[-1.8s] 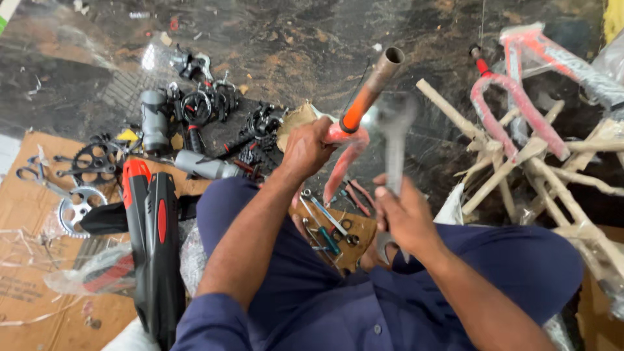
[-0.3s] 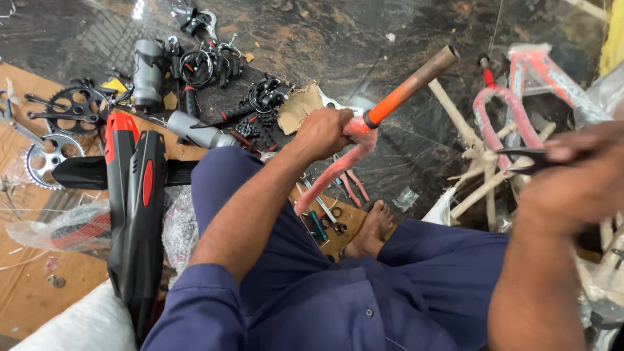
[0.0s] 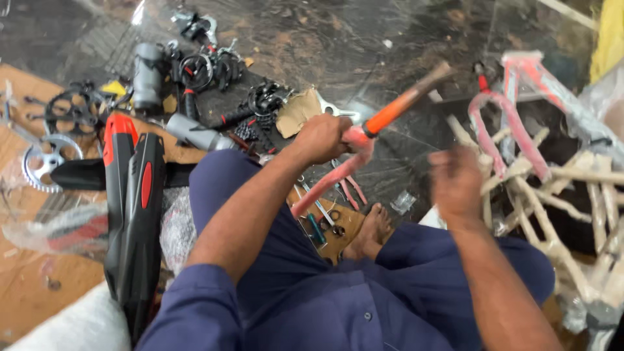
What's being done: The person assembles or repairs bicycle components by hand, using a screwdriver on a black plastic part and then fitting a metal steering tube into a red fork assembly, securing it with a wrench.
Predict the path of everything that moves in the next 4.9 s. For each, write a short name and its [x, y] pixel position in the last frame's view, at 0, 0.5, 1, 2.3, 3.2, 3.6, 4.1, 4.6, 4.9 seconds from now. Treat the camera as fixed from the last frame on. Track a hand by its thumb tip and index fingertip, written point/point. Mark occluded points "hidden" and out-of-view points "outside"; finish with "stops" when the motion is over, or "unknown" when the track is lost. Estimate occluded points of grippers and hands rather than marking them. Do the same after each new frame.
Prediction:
orange bicycle fork in plastic wrap: [359, 137] [360, 125] [366, 123] [371, 129] [365, 129] [368, 120] [380, 107] [375, 128] [380, 133]
large double open-ended steel wrench: [547, 140] [514, 115] [405, 167] hidden [434, 141] [402, 165] [403, 164] [419, 180] [563, 140]
left hand: [347, 140]/[345, 121] [349, 141]/[343, 128] [365, 145]/[368, 127] [366, 149]/[376, 133] [365, 145]/[374, 129] [366, 140]/[371, 130] [361, 117]/[341, 105] [370, 120]/[366, 134] [377, 132]/[374, 133]
right hand: [436, 155]/[444, 152] [494, 129]/[508, 113] [379, 171]/[389, 158] [425, 147]/[432, 146] [411, 142]/[428, 139] [383, 165]/[387, 152] [364, 164]/[391, 159] [417, 173]/[411, 176] [539, 145]/[531, 141]

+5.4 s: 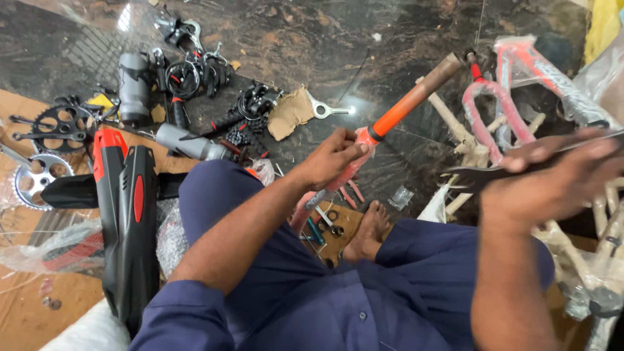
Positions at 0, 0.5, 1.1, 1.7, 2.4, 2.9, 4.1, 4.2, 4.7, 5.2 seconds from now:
orange bicycle fork in plastic wrap: [366, 140] [357, 133] [348, 126] [347, 133] [338, 118] [349, 102] [354, 135] [356, 136] [353, 141] [341, 136]
large double open-ended steel wrench: [551, 159] [426, 161] [595, 137] [404, 177] [406, 166] [410, 171] [578, 144] [541, 148] [427, 162] [329, 216]
left hand: [366, 144]/[360, 139] [361, 137]/[358, 133] [342, 110]/[351, 125] [344, 117]/[344, 129] [329, 106]/[339, 105] [345, 113]/[334, 87] [352, 156]/[358, 112] [355, 159]/[361, 114] [353, 162]/[362, 120] [351, 149]/[347, 117]
right hand: [520, 137]/[506, 139] [404, 155]/[415, 149] [505, 153]/[572, 112] [384, 182]/[387, 151] [359, 182]/[377, 161] [355, 176]/[385, 162] [550, 135]/[542, 125] [497, 142]/[490, 141] [400, 161]/[409, 145] [323, 225]/[325, 215]

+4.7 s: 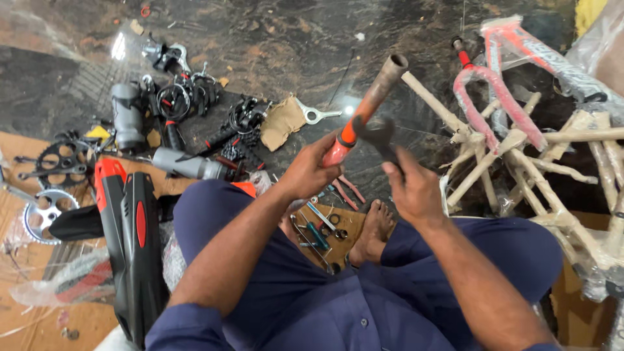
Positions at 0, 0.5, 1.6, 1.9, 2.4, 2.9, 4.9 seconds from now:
orange bicycle fork in plastic wrap: [339, 149] [326, 144] [348, 181] [311, 179] [267, 158] [257, 173] [83, 290]
red bicycle fork in plastic wrap: [477, 78] [477, 78] [477, 78] [477, 78] [477, 78] [477, 78] [489, 90]
large double open-ended steel wrench: [400, 168] [331, 223] [334, 226] stops
black headset locknut: [457, 42] [457, 42] [457, 42] [457, 42] [457, 42] hidden [476, 54]
left hand: [341, 170]/[347, 127] [338, 157]/[331, 125] [349, 205]/[356, 191] [312, 196]/[317, 188] [284, 151]/[267, 139] [273, 181]/[249, 146] [171, 296]/[176, 300]
right hand: [387, 165]/[395, 148] [327, 232]/[328, 222] [374, 152]/[378, 161] [348, 169]/[343, 171] [319, 206]/[317, 182] [321, 209]/[302, 192] [512, 154]/[524, 152]

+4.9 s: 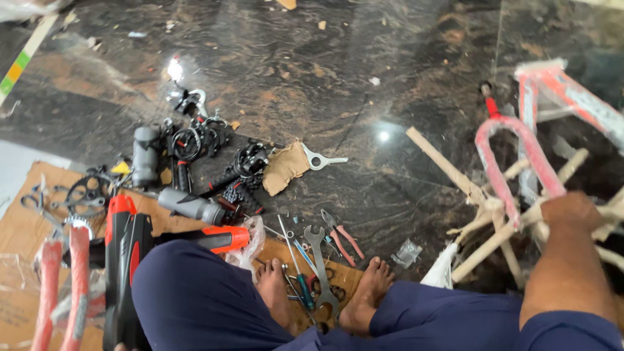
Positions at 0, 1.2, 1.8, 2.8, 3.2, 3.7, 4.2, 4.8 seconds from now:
orange bicycle fork in plastic wrap: [64, 297] outside stops
red bicycle fork in plastic wrap: [503, 130] [406, 122] [214, 142] [244, 213] [248, 215] [252, 217] [250, 221] [250, 222]
black headset locknut: [485, 88] hidden outside [361, 225] [362, 228] stops
left hand: [132, 317]/[138, 321] [299, 228]/[314, 214] [233, 167]/[217, 139] [249, 220]/[261, 207] [247, 220]/[263, 205] [251, 217]/[261, 209] stops
right hand: [549, 204]/[568, 203] [450, 218]/[469, 200] [326, 295]/[328, 265] [363, 216]/[359, 217] [354, 237]/[357, 218] [357, 228]/[355, 217] [366, 221]/[358, 221] [355, 233]/[356, 221]

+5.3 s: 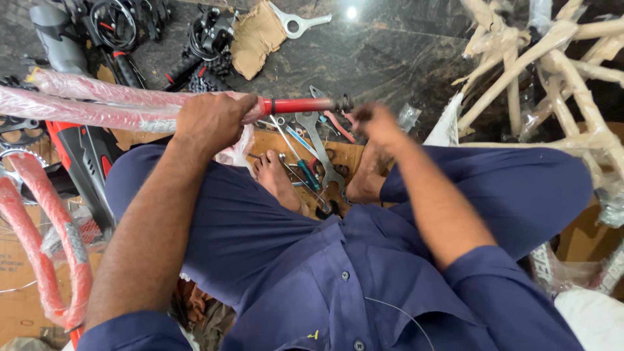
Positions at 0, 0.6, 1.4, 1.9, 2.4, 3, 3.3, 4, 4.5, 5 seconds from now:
red bicycle fork in plastic wrap: [250, 106] [252, 107] [249, 110] [248, 110] [250, 111] [253, 111] [251, 111] [253, 103] [253, 100] [258, 95]
black threaded headset cup: [346, 103] [347, 107] [345, 108] [342, 109] [350, 107] [344, 111] [363, 107] hidden hidden [336, 170]
dark headset bearing ring: [338, 103] [337, 108] [332, 109] [330, 110] [332, 111] [337, 112] [356, 107] hidden hidden [384, 49]
left hand: [241, 113]/[249, 104] [244, 113]/[247, 107] [240, 115]/[245, 109] [240, 116]/[243, 110] [241, 115]/[243, 111] [240, 118]/[246, 110] [239, 117]/[246, 111] [238, 116]/[253, 92] [242, 116]/[250, 93] [247, 113]/[255, 81]
right hand: [356, 130]/[355, 119] [355, 99]/[347, 99] [358, 100]/[354, 93] [353, 116]/[352, 89] [342, 118]/[343, 95] [333, 113]/[332, 96] [353, 117]/[351, 105] [331, 169]/[332, 162] [335, 167]/[332, 163] [385, 60]/[399, 53]

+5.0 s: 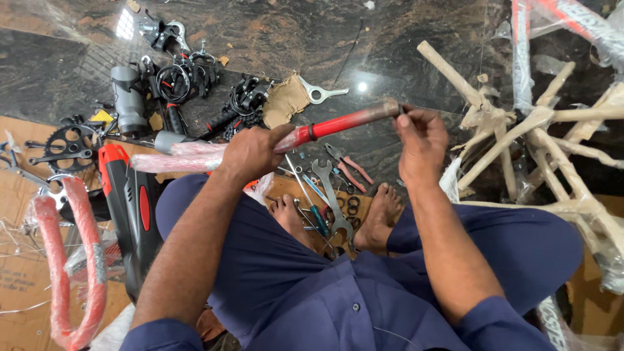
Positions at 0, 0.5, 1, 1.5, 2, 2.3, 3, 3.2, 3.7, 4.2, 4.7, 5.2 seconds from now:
red bicycle fork in plastic wrap: [293, 138] [311, 127] [292, 95] [301, 106] [312, 122] [310, 125] [319, 116] [311, 114] [297, 123] [308, 132] [312, 137] [313, 133]
large double open-ended steel wrench: [331, 200] [331, 200] [331, 200] [337, 207] [546, 144] [529, 128] [387, 142] [375, 147] [336, 168] [365, 170] [376, 174] [379, 154]
dark headset bearing ring: [401, 110] [355, 100] [292, 80] [309, 88] [326, 104] [325, 110] [317, 98] [310, 93] [294, 104] [315, 120] [320, 126] [320, 121]
left hand: [281, 152]/[291, 126] [310, 151]/[307, 111] [301, 112]/[289, 104] [312, 118]/[299, 109] [322, 133]/[313, 111] [322, 134]/[313, 118] [311, 137]/[317, 127] [307, 129]/[314, 124] [312, 130]/[301, 101] [328, 144]/[303, 97] [329, 148]/[307, 102] [325, 151]/[308, 107]
right hand: [402, 118]/[412, 114] [363, 116]/[398, 70] [329, 204]/[337, 197] [335, 214]/[335, 214] [415, 160]/[411, 150] [440, 150]/[439, 136] [359, 171]/[367, 159] [345, 180]/[347, 168] [327, 177]/[325, 172] [357, 173]/[357, 140] [367, 180]/[373, 157] [371, 168]/[370, 154]

